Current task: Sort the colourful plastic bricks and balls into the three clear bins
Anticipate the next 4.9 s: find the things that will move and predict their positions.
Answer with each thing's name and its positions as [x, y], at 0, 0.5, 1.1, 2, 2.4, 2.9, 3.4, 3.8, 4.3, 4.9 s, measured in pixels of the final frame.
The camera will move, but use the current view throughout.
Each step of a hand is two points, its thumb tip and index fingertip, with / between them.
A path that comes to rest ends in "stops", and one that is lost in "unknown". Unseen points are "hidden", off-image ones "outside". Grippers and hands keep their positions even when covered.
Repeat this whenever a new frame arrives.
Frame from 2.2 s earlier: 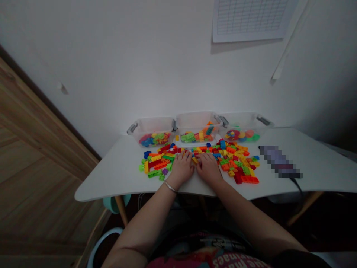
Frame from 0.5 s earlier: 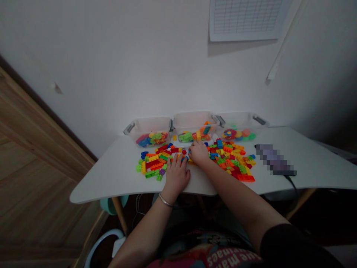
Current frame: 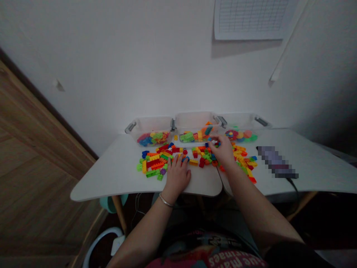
small blue round piece: [214, 141] [239, 124] hidden hidden hidden hidden hidden hidden hidden hidden
small red round piece: [185, 152] [185, 152] [185, 152] [185, 152] [185, 152] [190, 152] [212, 136] [242, 120] hidden hidden
right hand: [209, 141]/[209, 138] [239, 125]/[239, 124] [235, 127]/[236, 129] [188, 153]/[183, 149] [190, 152]/[188, 150] [189, 153]/[188, 150] [207, 137]/[206, 134] [241, 121]/[243, 119] [236, 126]/[239, 127] [227, 146]/[226, 142]

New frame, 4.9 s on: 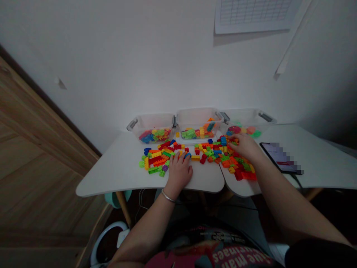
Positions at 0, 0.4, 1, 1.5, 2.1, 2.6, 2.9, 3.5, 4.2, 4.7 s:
yellow round piece: hidden hidden hidden hidden hidden [190, 158] [153, 121] [155, 124] [163, 128] [163, 128]
left hand: [189, 166]/[190, 155] [189, 166]/[190, 155] [190, 166]/[191, 155] [189, 166]/[190, 156] [190, 166]/[191, 155] [187, 161]/[188, 157] [153, 124]/[152, 121] [155, 124]/[152, 124] [181, 144]/[181, 138] [194, 168]/[193, 157]
right hand: [230, 142]/[229, 139] [225, 151]/[227, 146] [224, 151]/[226, 147] [225, 149]/[226, 148] [204, 157]/[202, 151] [198, 164]/[196, 157] [200, 161]/[196, 158] [200, 162]/[197, 161] [203, 160]/[200, 157] [201, 162]/[198, 156]

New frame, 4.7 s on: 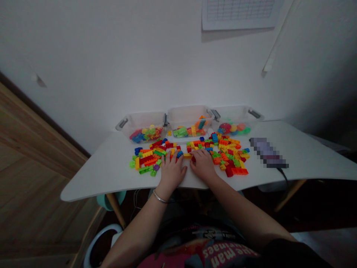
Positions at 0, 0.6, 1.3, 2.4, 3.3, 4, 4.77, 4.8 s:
long yellow brick: [187, 156] [187, 156] [186, 153] [178, 119] hidden hidden hidden hidden
blue rectangular brick: [180, 154] [180, 154] [180, 154] [180, 154] [180, 154] [187, 158] [208, 116] [207, 114]
left hand: [185, 167]/[184, 156] [185, 159]/[185, 158] [182, 153]/[182, 152] [176, 122]/[180, 120] [181, 165]/[176, 152] [181, 164]/[179, 151] [180, 164]/[179, 154] [180, 164]/[179, 154]
right hand: [192, 160]/[189, 154] [192, 161]/[188, 155] [195, 159]/[191, 151] [194, 159]/[189, 156] [192, 161]/[188, 152] [193, 161]/[187, 153] [207, 121]/[210, 117] [208, 119]/[210, 115]

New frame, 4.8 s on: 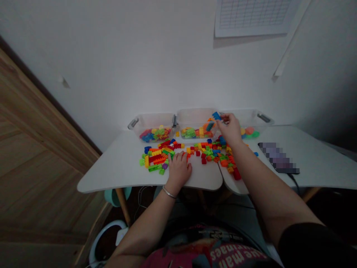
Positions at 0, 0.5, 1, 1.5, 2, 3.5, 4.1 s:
blue rectangular brick: [216, 116] [210, 120] [197, 122] [190, 126] stops
yellow rectangular brick: hidden [196, 145] [196, 145] [196, 145] [196, 145] [204, 116] [202, 123]
right hand: [217, 121]/[220, 117] [213, 120]/[213, 121] [199, 120]/[201, 121] [196, 147]/[191, 142] [194, 157]/[189, 152] [206, 120]/[208, 117] [202, 122]/[203, 122]

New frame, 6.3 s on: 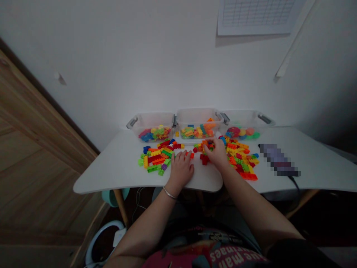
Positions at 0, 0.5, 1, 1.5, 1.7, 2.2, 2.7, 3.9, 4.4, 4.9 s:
small orange brick: [210, 143] [212, 118] [210, 121] hidden hidden hidden hidden hidden hidden hidden
small dark blue brick: [210, 141] [210, 141] [210, 141] [210, 141] [207, 143] [200, 146] [198, 145] [212, 118] hidden hidden
right hand: [206, 144]/[206, 140] [211, 118]/[213, 118] [211, 121]/[210, 119] [207, 145]/[208, 139] [201, 149]/[205, 141] [200, 150]/[197, 146] [197, 148]/[195, 144] [209, 117]/[212, 117] [209, 119]/[210, 120] [195, 152]/[194, 147]

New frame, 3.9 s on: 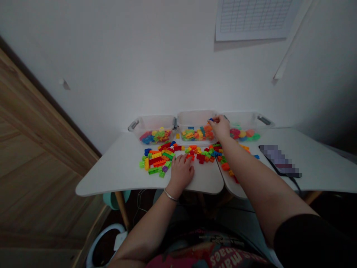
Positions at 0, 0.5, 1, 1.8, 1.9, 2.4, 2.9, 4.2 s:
small red brick: [200, 157] [200, 157] [199, 156] [197, 155] [198, 155] [214, 121] [207, 121] hidden
right hand: [209, 120]/[212, 120] [209, 121]/[209, 122] [196, 154]/[195, 149] [198, 158]/[197, 159] [198, 156]/[197, 157] [214, 123]/[214, 123] [208, 122]/[209, 123] [197, 158]/[193, 153]

